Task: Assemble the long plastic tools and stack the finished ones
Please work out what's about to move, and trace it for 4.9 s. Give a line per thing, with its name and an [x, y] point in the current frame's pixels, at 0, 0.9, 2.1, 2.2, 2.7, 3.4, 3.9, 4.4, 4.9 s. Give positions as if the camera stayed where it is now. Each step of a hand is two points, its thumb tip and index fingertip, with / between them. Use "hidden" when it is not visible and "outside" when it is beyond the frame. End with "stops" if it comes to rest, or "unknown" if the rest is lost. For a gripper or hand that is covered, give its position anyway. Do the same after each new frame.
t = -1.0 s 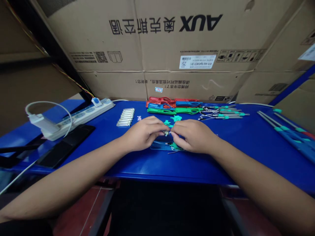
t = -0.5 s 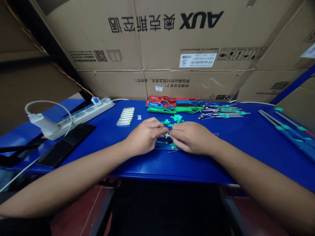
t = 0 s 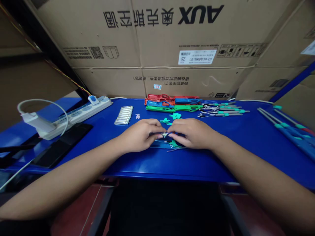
clear lighter fuel cartridge: [162, 134] [159, 143] [158, 143] [158, 144] [157, 140] [159, 142] stops
left hand: [162, 135]/[169, 135] [157, 134]/[159, 135] [162, 149]/[164, 145] [162, 149]/[164, 145] [161, 144]/[164, 141] [161, 146]/[163, 143] [162, 145]/[163, 142] stops
right hand: [171, 136]/[168, 136] [174, 143]/[171, 146] [173, 154]/[175, 150] [172, 153]/[173, 150] [172, 148]/[171, 146] [172, 143]/[169, 145] stops

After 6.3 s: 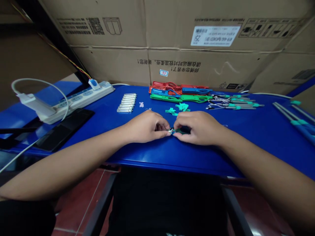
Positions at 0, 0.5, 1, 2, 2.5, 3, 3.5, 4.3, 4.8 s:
blue long lighter body with metal tube: [176, 132] [177, 132] [177, 133] [172, 132] [173, 134] [173, 134] [180, 132] [175, 132] [184, 132]
left hand: [170, 134]/[171, 132] [171, 135]/[170, 134] [170, 136]/[171, 133] [164, 117]/[163, 120] [169, 132]/[168, 128] [170, 132]/[168, 128] [169, 132]/[172, 128] [170, 130]/[174, 129] [170, 130]/[175, 128]
right hand: [177, 134]/[176, 132] [178, 134]/[176, 136] [179, 131]/[175, 131] [176, 130]/[174, 131] [175, 131]/[172, 132] [178, 133]/[172, 132] [182, 129]/[181, 130] [174, 132]/[184, 137] [193, 133]/[192, 132]

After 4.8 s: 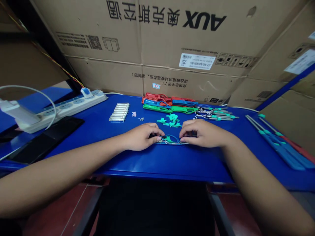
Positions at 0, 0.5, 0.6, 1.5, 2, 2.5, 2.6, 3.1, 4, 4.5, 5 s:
blue plastic handle cover: hidden hidden hidden hidden hidden hidden hidden hidden [181, 88] [164, 127] [161, 140]
left hand: [161, 139]/[166, 137] [162, 139]/[167, 141] [162, 139]/[167, 141] [161, 139]/[167, 143] [160, 139]/[167, 144] [161, 140]/[167, 143] [160, 139]/[167, 142] [156, 116]/[157, 119] [160, 116]/[158, 87] [161, 135]/[150, 132] [158, 137]/[158, 134]
right hand: [182, 142]/[181, 141] [180, 143]/[179, 145] [180, 143]/[179, 145] [182, 144]/[180, 146] [184, 146]/[179, 149] [194, 122]/[190, 122] [200, 115]/[196, 115] [197, 112]/[194, 113] [192, 99]/[191, 100] [168, 134]/[162, 124] [165, 146]/[161, 138]

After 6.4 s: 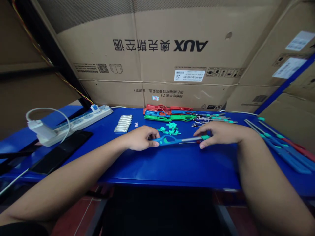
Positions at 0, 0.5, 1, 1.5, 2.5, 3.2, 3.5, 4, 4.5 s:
blue long lighter body with metal tube: [176, 140] [173, 134] [170, 133] [169, 136] [153, 123] [196, 91] [188, 95] [165, 153] [152, 149]
blue plastic handle cover: [164, 140] [166, 135] [166, 133] [166, 136] [164, 132] [198, 104] [191, 107] [180, 149] [163, 147]
left hand: [159, 144]/[157, 143] [163, 140]/[164, 135] [166, 136]/[161, 135] [165, 138]/[160, 141] [156, 116]/[162, 119] [168, 161]/[157, 162] [145, 113]/[142, 122] [139, 129]/[139, 130] [141, 130]/[143, 131]
right hand: [198, 145]/[195, 139] [179, 134]/[181, 136] [173, 136]/[168, 127] [179, 139]/[175, 138] [161, 141]/[156, 125] [192, 107]/[190, 107] [186, 113]/[183, 110] [181, 153]/[171, 150] [165, 144]/[162, 138]

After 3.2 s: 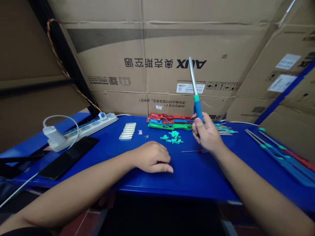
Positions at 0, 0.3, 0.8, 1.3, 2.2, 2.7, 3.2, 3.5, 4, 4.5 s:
blue long lighter body with metal tube: [197, 104] [190, 106] [169, 161] [156, 157] [158, 157] [166, 155] [153, 158] [151, 157] [151, 157] [136, 157]
blue plastic handle cover: [199, 115] [193, 117] [183, 157] [166, 155] [170, 154] [173, 154] [165, 155] [163, 156] [163, 156] [171, 156]
left hand: [172, 169]/[161, 170] [150, 121]/[147, 130] [143, 137]/[142, 137] [145, 138]/[147, 139] [172, 142]/[175, 142] [168, 155]/[168, 148] [159, 158]/[163, 150] [164, 143]/[164, 143] [168, 137]/[167, 140] [174, 160]/[176, 151]
right hand: [194, 118]/[192, 117] [188, 123]/[186, 120] [184, 161]/[174, 158] [169, 152]/[165, 146] [177, 138]/[173, 140] [177, 145]/[173, 144] [171, 143]/[171, 142] [171, 141]/[170, 143] [169, 140]/[164, 138] [180, 149]/[178, 151]

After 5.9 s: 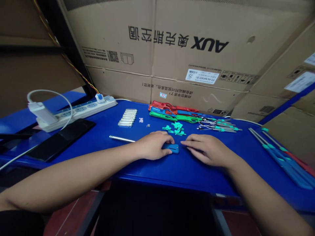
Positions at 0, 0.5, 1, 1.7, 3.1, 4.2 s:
small red-handled screwdriver: hidden hidden hidden [197, 144] [187, 136] [187, 136]
right hand: [189, 149]/[178, 146] [185, 154]/[176, 149] [187, 151]/[176, 147] [197, 146]/[191, 140] [201, 131]/[189, 134] [200, 132]/[188, 136]

